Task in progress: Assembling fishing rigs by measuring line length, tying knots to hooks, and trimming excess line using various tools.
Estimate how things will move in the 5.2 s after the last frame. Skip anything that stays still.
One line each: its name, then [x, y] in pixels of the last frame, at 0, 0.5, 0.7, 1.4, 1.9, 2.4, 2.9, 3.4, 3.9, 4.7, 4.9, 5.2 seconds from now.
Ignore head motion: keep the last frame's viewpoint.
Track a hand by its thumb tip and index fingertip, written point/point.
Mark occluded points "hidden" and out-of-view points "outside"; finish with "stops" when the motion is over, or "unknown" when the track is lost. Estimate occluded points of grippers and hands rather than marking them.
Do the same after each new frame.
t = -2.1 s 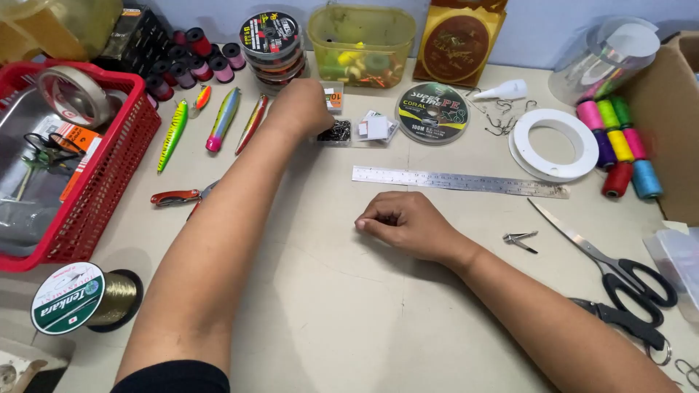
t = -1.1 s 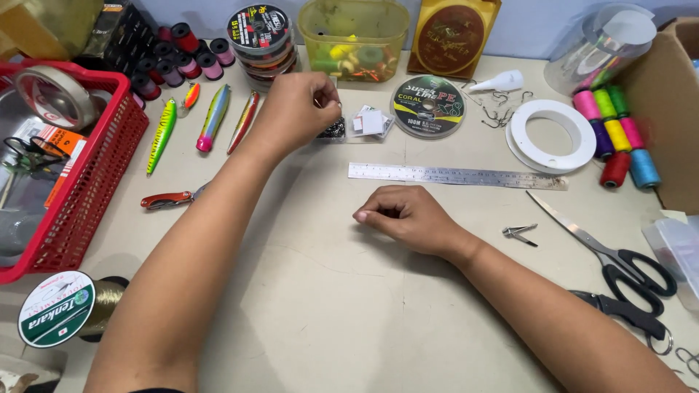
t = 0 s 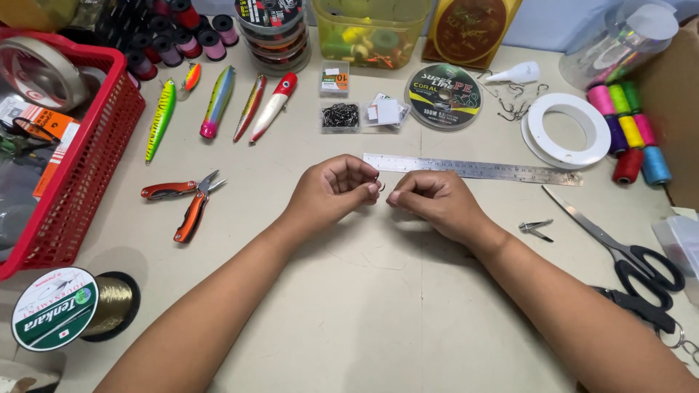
small black fishing hook: [380, 187] [380, 191] [381, 190] [378, 182] [382, 189] [383, 189] [383, 191] [388, 196] [388, 198] [387, 197] [386, 194] [384, 191]
clear fishing line with two tied hooks: hidden hidden hidden hidden hidden [460, 248] [422, 231] [419, 226] stops
left hand: [372, 191]/[377, 178] [374, 191]/[379, 181] [373, 191]/[377, 182] [374, 191]/[373, 153] [376, 197]/[372, 148] [373, 196]/[378, 165] [374, 195]/[380, 170] [377, 200]/[383, 172] [378, 200]/[383, 167] [374, 200]/[380, 165] stops
right hand: [392, 196]/[391, 205] [392, 202]/[390, 209] [390, 202]/[390, 210] [392, 193]/[386, 182] [388, 195]/[382, 183] [394, 190]/[391, 181] [416, 184]/[410, 173] [406, 188]/[398, 175] [399, 193]/[397, 175] [400, 190]/[397, 174] [400, 190]/[397, 181] [398, 199]/[391, 187]

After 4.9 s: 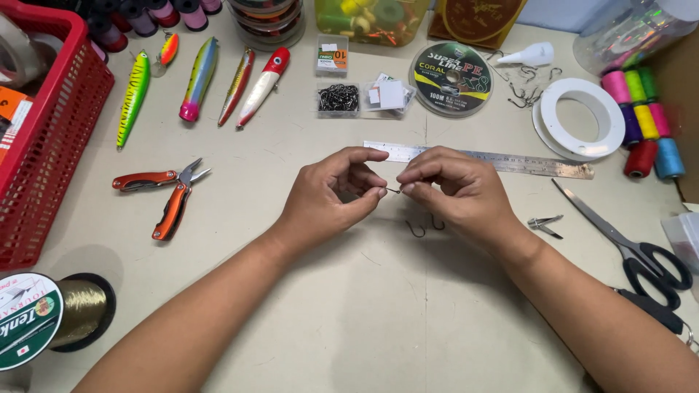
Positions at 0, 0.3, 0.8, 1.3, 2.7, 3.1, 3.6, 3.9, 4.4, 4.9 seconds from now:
clear fishing line with two tied hooks: [425, 226] [424, 226] [403, 213] [412, 221] [414, 233] [415, 235] [418, 237] [417, 237] [411, 219] [411, 221]
left hand: [379, 194]/[383, 157] [378, 191]/[381, 154] [378, 191]/[382, 155] [377, 194]/[383, 159] [389, 191]/[392, 172] [391, 198]/[400, 181] [384, 200]/[393, 193] [382, 197]/[386, 189] [374, 186]/[379, 183] [374, 184]/[379, 178]
right hand: [407, 186]/[404, 175] [404, 195]/[397, 182] [399, 197]/[391, 186] [404, 189]/[397, 183] [394, 202]/[386, 199] [398, 199]/[391, 198] [402, 190]/[396, 189] [399, 192]/[392, 189] [419, 166]/[406, 153] [404, 193]/[395, 173]

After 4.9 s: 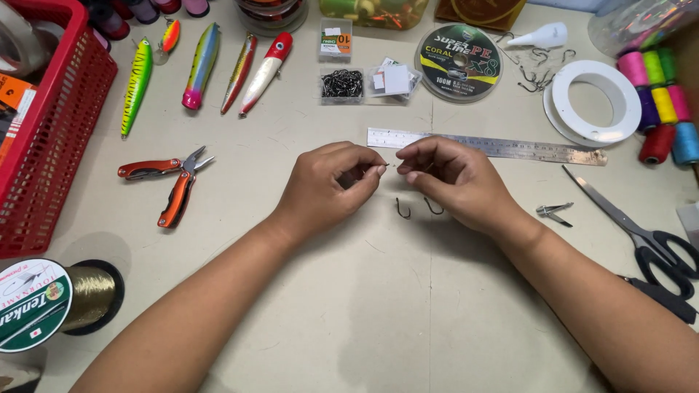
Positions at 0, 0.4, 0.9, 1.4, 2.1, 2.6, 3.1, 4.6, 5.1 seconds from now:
clear fishing line with two tied hooks: [415, 207] [412, 211] [412, 214] [412, 214] [415, 211] [414, 211] [414, 211] [406, 225] [405, 227]
left hand: [377, 170]/[383, 164] [381, 174]/[386, 167] [383, 177]/[386, 169] [381, 175]/[384, 167] [381, 175]/[384, 170] [379, 173]/[382, 168] [389, 176]/[386, 172] [388, 181]/[392, 173] [389, 182]/[394, 168]
right hand: [408, 179]/[399, 159] [398, 182]/[393, 169] [401, 180]/[396, 175] [399, 185]/[396, 175] [413, 164]/[409, 159] [436, 149]/[431, 149] [428, 160]/[419, 147] [406, 179]/[403, 177] [405, 181]/[404, 178]

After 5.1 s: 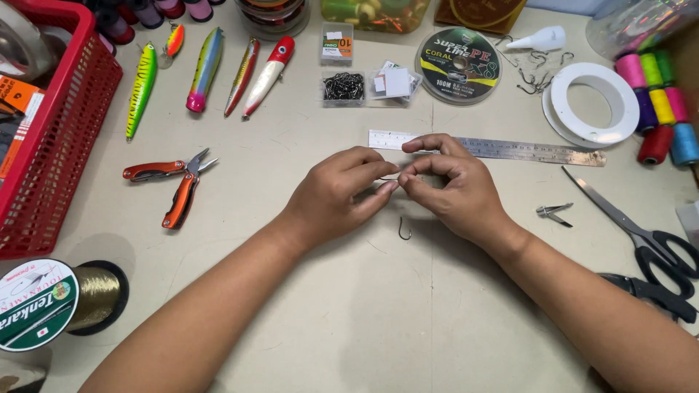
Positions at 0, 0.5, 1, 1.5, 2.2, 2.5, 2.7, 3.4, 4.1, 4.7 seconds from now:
small black fishing hook: [387, 180] [389, 176] [395, 175] [391, 167] [387, 168] [389, 172] [391, 176] [388, 170] [385, 164] [384, 162]
clear fishing line with two tied hooks: [407, 227] [408, 226] [407, 224] [416, 211] [403, 214] [401, 214] [401, 215] [402, 219] [398, 211] [395, 203]
left hand: [391, 183]/[396, 168] [391, 181]/[395, 170] [390, 179]/[394, 170] [382, 169]/[386, 164] [381, 173]/[384, 165] [381, 175]/[386, 167] [383, 177]/[389, 171] [390, 181]/[396, 174] [376, 169]/[387, 159] [374, 168]/[383, 161]
right hand: [406, 181]/[405, 179] [406, 181]/[404, 178] [406, 178]/[405, 176] [415, 167]/[414, 146] [404, 177]/[399, 171] [401, 180]/[398, 175] [400, 179]/[394, 177] [405, 170]/[401, 168] [425, 165]/[408, 158] [392, 179]/[395, 165]

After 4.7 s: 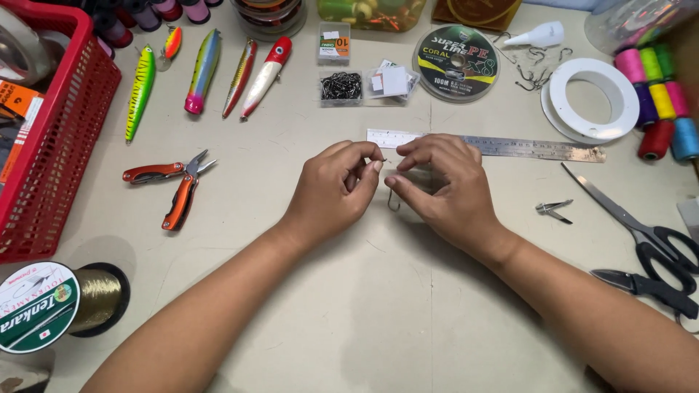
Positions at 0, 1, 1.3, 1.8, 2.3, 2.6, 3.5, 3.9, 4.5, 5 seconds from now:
small black fishing hook: [383, 160] [389, 163] [393, 178] [393, 172] [390, 166] [390, 167] [406, 184] [388, 159] [389, 158] [394, 168]
clear fishing line with two tied hooks: [394, 201] [425, 192] [424, 189] [425, 185] [422, 188] [423, 195] [421, 203] [415, 192] [421, 184] [412, 203]
left hand: [373, 166]/[383, 160] [375, 166]/[386, 158] [382, 180]/[393, 176] [380, 175]/[390, 176] [378, 169]/[389, 168] [375, 170]/[388, 161] [394, 182]/[401, 181] [379, 163]/[390, 154] stops
right hand: [392, 177]/[394, 163] [420, 161]/[424, 117] [418, 158]/[419, 127] [411, 178]/[404, 180] [396, 180]/[398, 179] [399, 178]/[403, 180] [409, 164]/[410, 165] [429, 149]/[421, 141] [397, 171]/[394, 161] [403, 172]/[406, 172]

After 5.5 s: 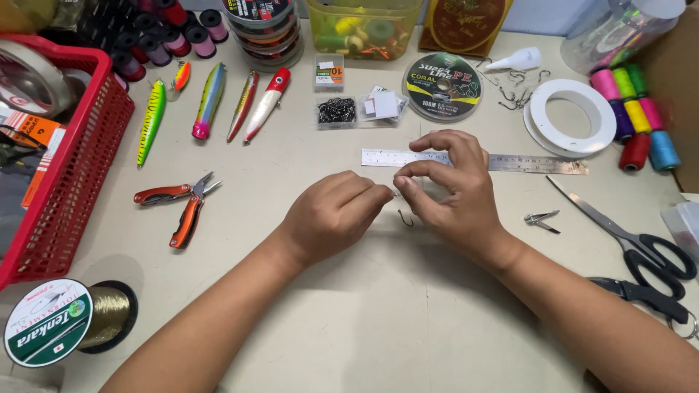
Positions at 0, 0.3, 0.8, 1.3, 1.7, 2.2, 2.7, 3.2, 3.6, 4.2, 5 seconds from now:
small black fishing hook: [394, 195] [394, 195] [379, 174] [381, 173] [390, 189] [397, 198] [376, 170] [385, 175] [380, 177] [398, 200] [375, 165]
clear fishing line with two tied hooks: [407, 217] [409, 215] [397, 210] [397, 207] [398, 205] [406, 208] [403, 203] [395, 204] [388, 204] [409, 207] [384, 198]
left hand: [385, 193]/[391, 192] [383, 192]/[395, 189] [370, 177]/[377, 171] [370, 177]/[377, 171] [378, 189]/[384, 183] [388, 197]/[392, 195] [369, 176]/[374, 169] [374, 181]/[383, 176] [367, 177]/[374, 173] [388, 198]/[393, 198] [363, 167]/[370, 162]
right hand: [399, 176]/[400, 177] [398, 182]/[398, 182] [394, 185]/[386, 178] [388, 187]/[389, 186] [398, 172]/[402, 175] [397, 178]/[399, 180] [407, 176]/[401, 169] [387, 186]/[385, 178] [390, 189]/[394, 192] [404, 167]/[406, 168] [404, 177]/[393, 174]

